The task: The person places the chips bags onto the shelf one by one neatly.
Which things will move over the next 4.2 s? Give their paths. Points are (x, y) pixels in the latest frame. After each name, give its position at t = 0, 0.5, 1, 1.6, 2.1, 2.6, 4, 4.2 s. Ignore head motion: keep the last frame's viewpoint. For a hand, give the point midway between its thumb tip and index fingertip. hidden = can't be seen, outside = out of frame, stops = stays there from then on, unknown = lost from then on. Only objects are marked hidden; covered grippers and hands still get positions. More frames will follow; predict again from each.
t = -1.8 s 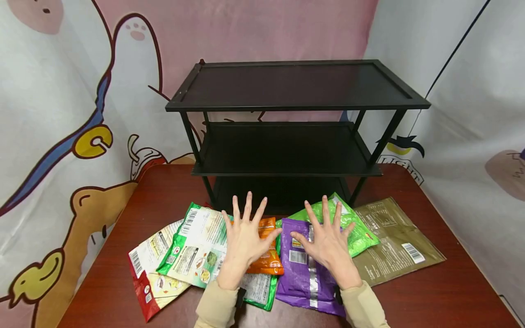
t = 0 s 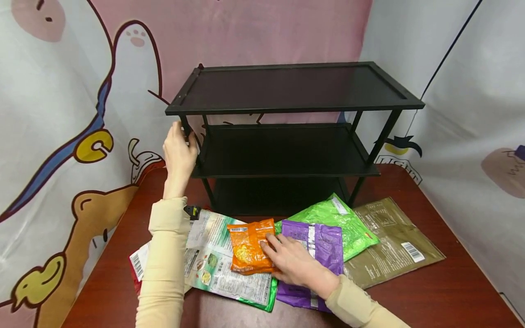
orange corn chips bag: (253, 246) (252, 238) (257, 232) (257, 237) (260, 247) (260, 245) (274, 181) (279, 153)
right hand: (270, 260) (273, 248) (278, 234) (280, 227) (282, 224) (293, 233) (302, 186) (310, 158)

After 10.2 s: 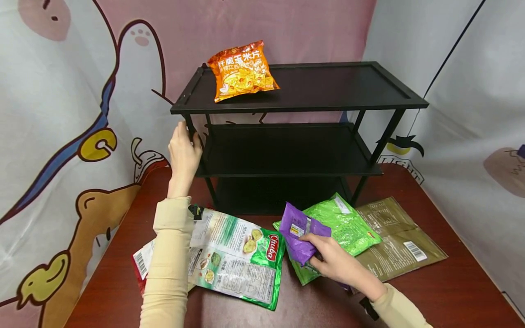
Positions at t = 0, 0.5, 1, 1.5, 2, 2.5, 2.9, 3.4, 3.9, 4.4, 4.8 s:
purple Krax chips bag: (308, 242) (307, 244) (308, 245) (318, 243) (317, 243) (315, 241) (303, 245) (300, 248) (304, 251) (305, 253) (310, 242)
right hand: (310, 251) (315, 246) (320, 235) (342, 229) (333, 230) (329, 257) (330, 252) (328, 251) (340, 241) (338, 242) (342, 225)

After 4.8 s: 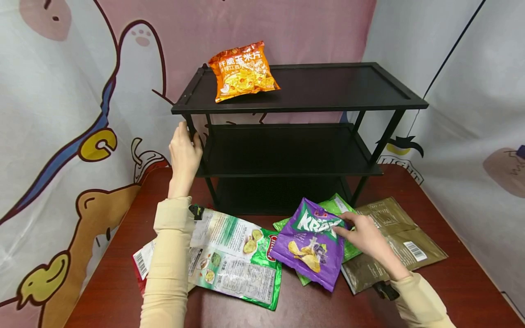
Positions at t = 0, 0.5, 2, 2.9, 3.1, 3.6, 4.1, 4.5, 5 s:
purple Krax chips bag: (310, 242) (328, 210) (338, 82) (330, 88) (328, 86) (324, 80) (322, 76) stops
right hand: (342, 226) (366, 190) (385, 64) (359, 70) (330, 105) (333, 103) (332, 93) (333, 86) (344, 97)

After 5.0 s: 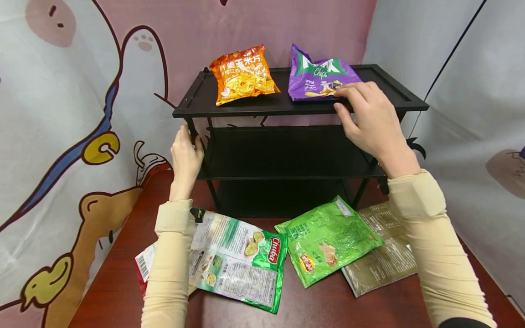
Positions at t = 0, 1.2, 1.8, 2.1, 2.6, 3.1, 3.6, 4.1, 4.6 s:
green Lay's chips bag: (328, 239) (328, 239) (326, 238) (326, 236) (328, 226) (331, 227) (333, 230) (331, 230) (339, 232)
right hand: (343, 99) (322, 255) (326, 262) (328, 257) (328, 241) (327, 223) (322, 221) (317, 231) (324, 215)

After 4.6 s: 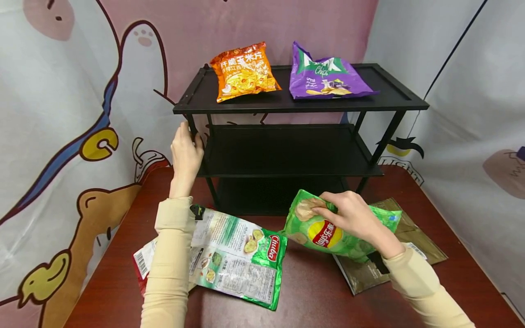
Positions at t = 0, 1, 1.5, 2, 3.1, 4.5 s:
green Lay's chips bag: (340, 230) (339, 244) (337, 241) (336, 249) (313, 255) (315, 234)
right hand: (324, 213) (325, 209) (330, 203) (350, 213) (302, 239) (324, 210)

